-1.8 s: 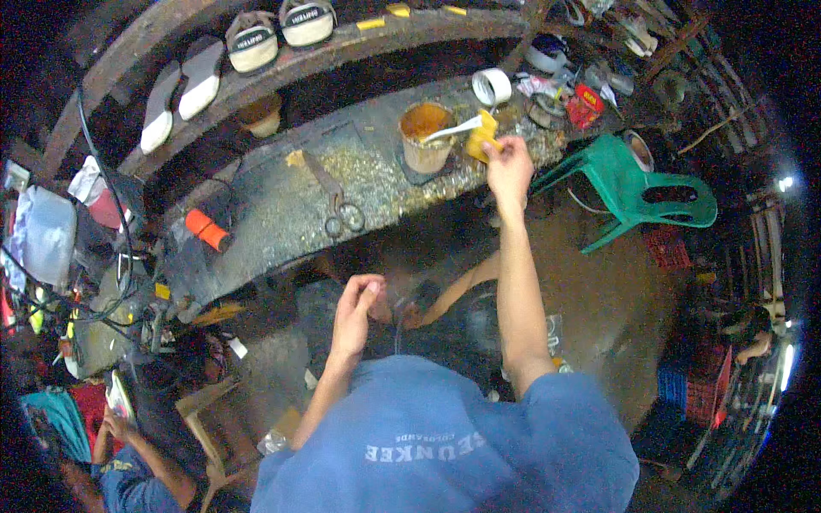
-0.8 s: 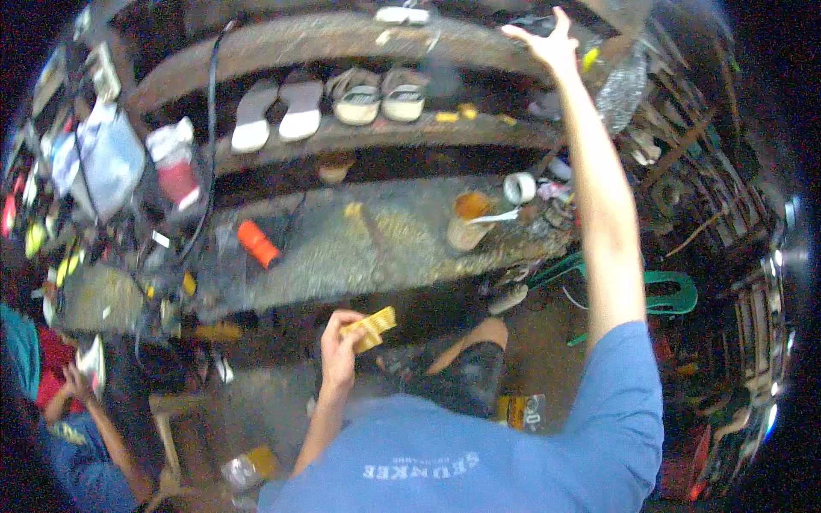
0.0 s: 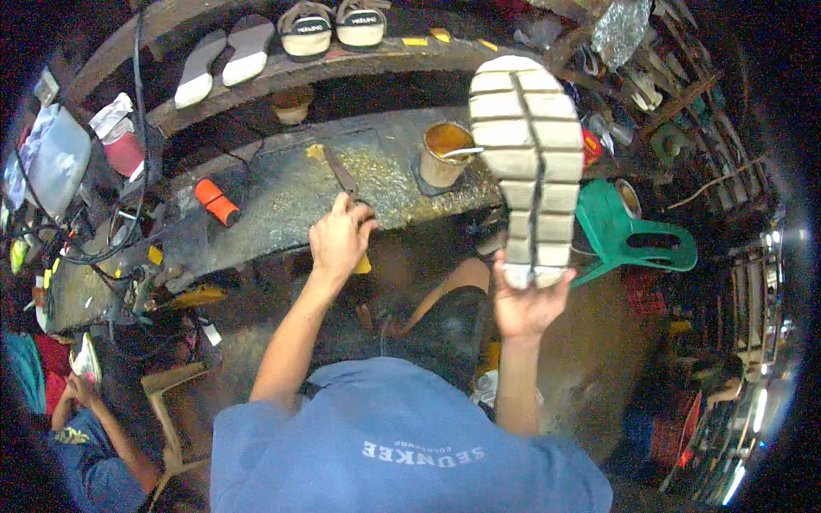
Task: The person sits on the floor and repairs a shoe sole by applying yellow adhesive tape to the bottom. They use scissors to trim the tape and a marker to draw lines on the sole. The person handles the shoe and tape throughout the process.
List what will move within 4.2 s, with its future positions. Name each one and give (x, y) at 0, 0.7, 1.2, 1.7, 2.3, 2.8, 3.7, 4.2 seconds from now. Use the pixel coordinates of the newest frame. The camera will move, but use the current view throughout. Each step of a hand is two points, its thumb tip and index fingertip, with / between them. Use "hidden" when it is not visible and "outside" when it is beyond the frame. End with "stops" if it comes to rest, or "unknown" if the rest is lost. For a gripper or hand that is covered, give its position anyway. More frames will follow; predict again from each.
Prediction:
yellow textured rubber piece: (363, 263) (276, 330) (310, 329) (292, 313) (321, 290) (317, 278) (354, 269) (353, 272)
dark sneaker with white sole: (527, 167) (333, 278) (348, 309) (353, 315) (351, 316) (350, 318) (360, 310) (360, 311)
left hand: (374, 223)/(367, 217) (275, 269)/(282, 240) (312, 268)/(317, 255) (264, 297)/(289, 273) (312, 296)/(305, 274) (302, 281)/(297, 262) (320, 284)/(331, 243) (327, 298)/(325, 243)
right hand: (578, 271)/(543, 229) (400, 323)/(353, 329) (355, 288)/(360, 257) (358, 291)/(365, 264) (359, 290)/(353, 268) (358, 291)/(354, 269) (374, 270)/(372, 270) (368, 273)/(369, 271)

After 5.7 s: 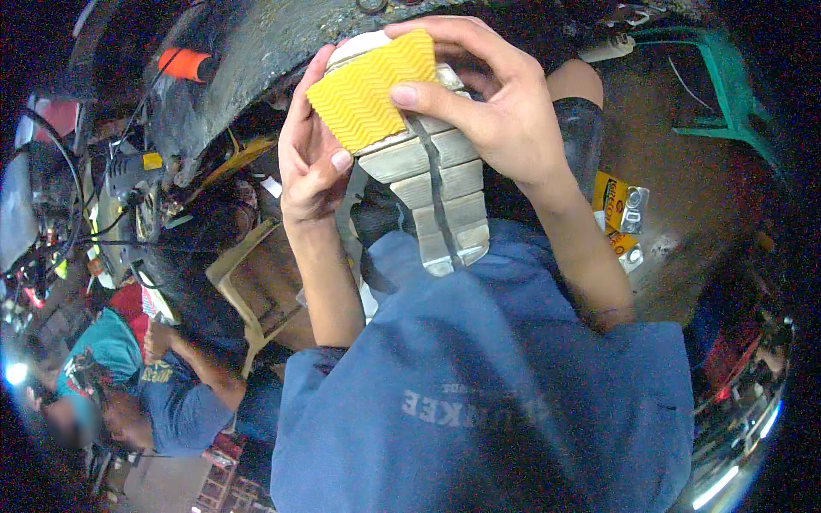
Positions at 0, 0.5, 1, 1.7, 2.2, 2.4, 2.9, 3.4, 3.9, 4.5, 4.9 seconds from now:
yellow textured rubber piece: (369, 91) (373, 90) (381, 101) (402, 99) (408, 98) (417, 95) (536, 43) (408, 174) (399, 174) (387, 188) (385, 191)
dark sneaker with white sole: (421, 154) (425, 152) (417, 154) (424, 151) (425, 152) (423, 154) (423, 149) (421, 145) (413, 150) stops
left hand: (353, 152)/(330, 51) (353, 152)/(326, 52) (359, 159)/(333, 50) (362, 165)/(342, 47) (379, 161)/(349, 46) (374, 160)/(345, 42) (348, 101)/(361, 43) (353, 103)/(369, 54) (341, 109)/(362, 53) (367, 193)/(336, 56) (366, 212)/(340, 58)
right hand: (399, 97)/(401, 42) (406, 80)/(408, 63) (421, 87)/(417, 67) (440, 86)/(441, 65) (448, 89)/(448, 59) (455, 88)/(458, 65) (562, 12)/outside (442, 176)/(411, 104) (416, 164)/(428, 102) (424, 177)/(437, 135) (420, 182)/(432, 147)

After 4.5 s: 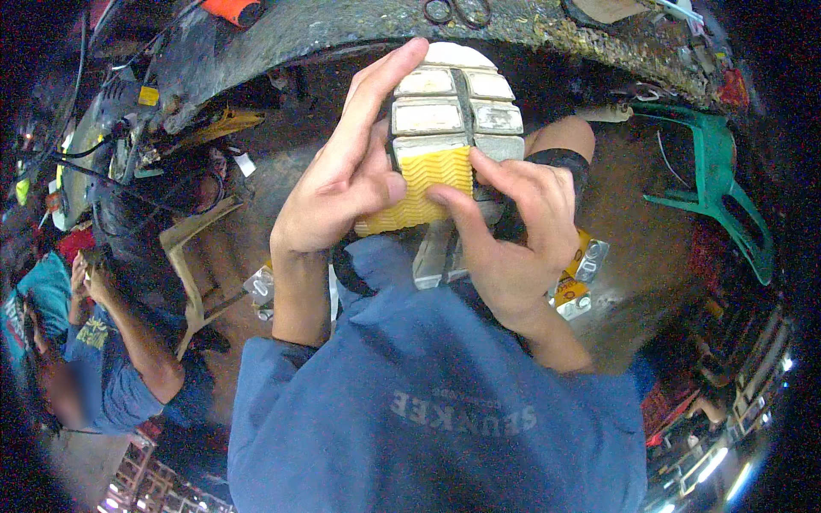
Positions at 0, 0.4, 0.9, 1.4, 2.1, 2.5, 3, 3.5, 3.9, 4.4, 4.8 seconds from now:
yellow textured rubber piece: (421, 190) (418, 192) (418, 196) (416, 191) (422, 189) (416, 189) (412, 189) (409, 188) (393, 197) stops
dark sneaker with white sole: (454, 162) (456, 162) (457, 162) (458, 162) (465, 155) (459, 155) (457, 155) (453, 154) (429, 158) stops
left hand: (419, 188)/(408, 49) (402, 207)/(417, 52) (402, 188)/(414, 52) (404, 172)/(414, 48) (414, 178)/(412, 43) (411, 178)/(401, 44) (410, 178)/(404, 45) (411, 180)/(393, 36) (399, 169)/(362, 44) (376, 177)/(375, 43) (380, 184)/(372, 46)
right hand: (448, 189)/(481, 154) (443, 192)/(475, 164) (442, 190)/(479, 164) (439, 182)/(477, 159) (439, 181)/(481, 168) (434, 184)/(473, 175) (432, 182)/(472, 174) (426, 179)/(463, 172) (421, 194)/(452, 170) (435, 188)/(455, 176) (430, 191)/(453, 180)

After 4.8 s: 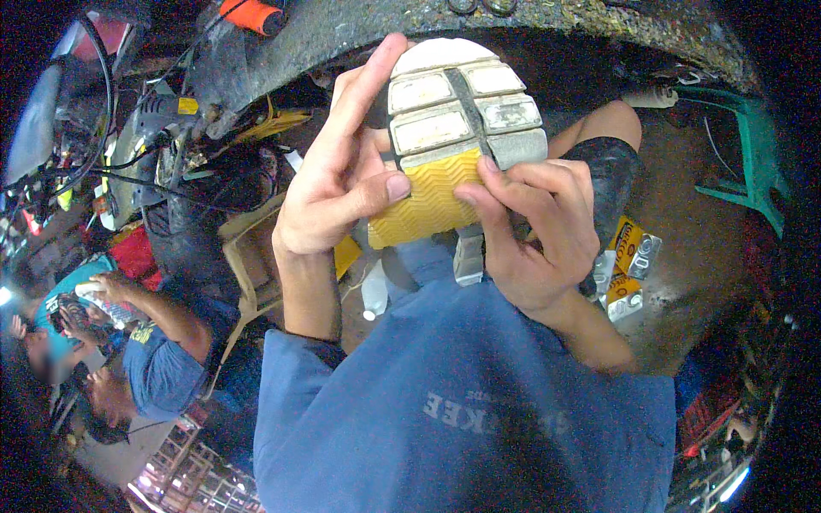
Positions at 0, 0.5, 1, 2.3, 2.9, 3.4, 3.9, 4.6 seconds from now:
yellow textured rubber piece: (430, 200) (422, 213) (413, 207) (427, 203) (440, 201) (461, 169) (449, 201) (298, 115)
dark sneaker with white sole: (466, 153) (456, 159) (448, 160) (468, 160) (481, 158) (485, 121) (450, 155) (260, 88)
rusty metal scissors: (480, 5) (480, 5) (480, 5) (480, 5) (480, 5) (480, 5) (480, 5) outside
left hand: (412, 185)/(394, 46) (439, 189)/(383, 47) (424, 171)/(365, 57) (461, 156)/(423, 46) (474, 155)/(487, 48) (474, 117)/outside (429, 159)/(390, 94) (244, 119)/(189, 108)
right hand: (467, 189)/(487, 178) (462, 189)/(480, 185) (444, 191)/(516, 107) (471, 163)/(511, 90) (484, 166)/(526, 98) (487, 122)/(493, 38) (484, 36)/(477, 12) outside

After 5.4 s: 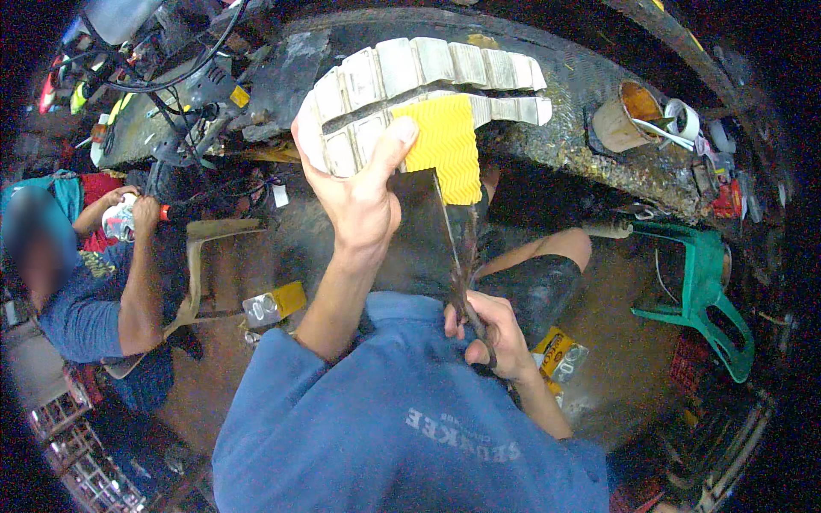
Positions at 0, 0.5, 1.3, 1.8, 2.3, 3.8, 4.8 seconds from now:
yellow textured rubber piece: (444, 141) (421, 126) (410, 207) (551, 205) (521, 101) stops
dark sneaker with white sole: (423, 97) (407, 84) (430, 168) (453, 230) (484, 242) (550, 266) (550, 266)
rusty metal scissors: (462, 282) (469, 279) (545, 116) stops
white tape roll: (681, 121) (681, 121) (681, 121) (681, 121) (681, 121) (603, 248) (587, 263)
left hand: (410, 130)/(335, 86) (383, 113)/(318, 79) (391, 183)/(352, 120) (431, 208)/(410, 138) (485, 217)/(473, 147) (571, 209)/(577, 222) (567, 231)/(567, 225)
right hand: (458, 367)/(455, 328) (478, 372)/(467, 324) (414, 229)/(443, 184) (576, 206)/(580, 199) (608, 181)/(601, 177) (570, 263)/(576, 262) (580, 276)/(613, 255)

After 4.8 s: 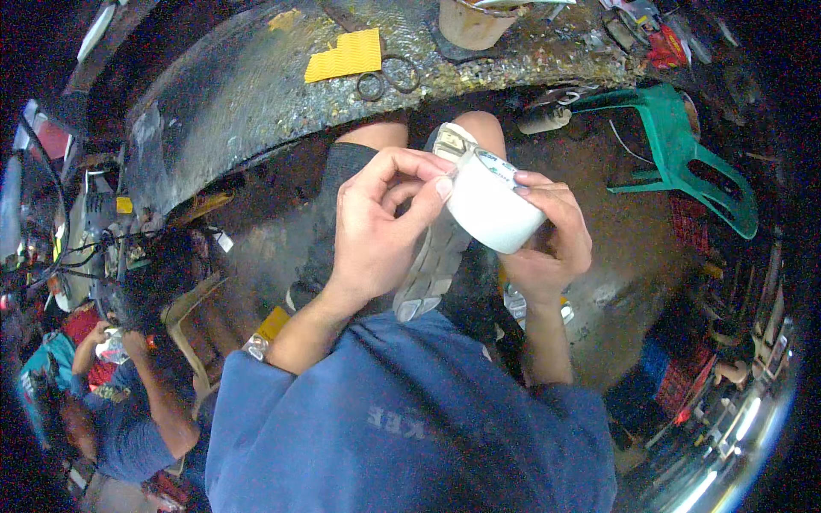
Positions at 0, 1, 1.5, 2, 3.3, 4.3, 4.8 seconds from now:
white tape roll: (495, 201) (471, 212) (362, 185) (333, 203) (355, 229) (361, 227) (363, 229)
slim silver pen-like tool: hidden hidden hidden hidden (568, 185) (404, 226) (396, 220)
left hand: (442, 184)/(442, 175) (402, 167)/(395, 163) (283, 156)/(281, 150) (281, 144)/(285, 141) (342, 155)/(332, 156) (348, 166)/(332, 141) (350, 168)/(335, 144)
right hand: (490, 221)/(517, 185) (461, 228)/(480, 192) (348, 261)/(376, 188) (492, 100)/(496, 87) (608, 165)/(586, 150) (394, 206)/(413, 204) (387, 198)/(404, 197)

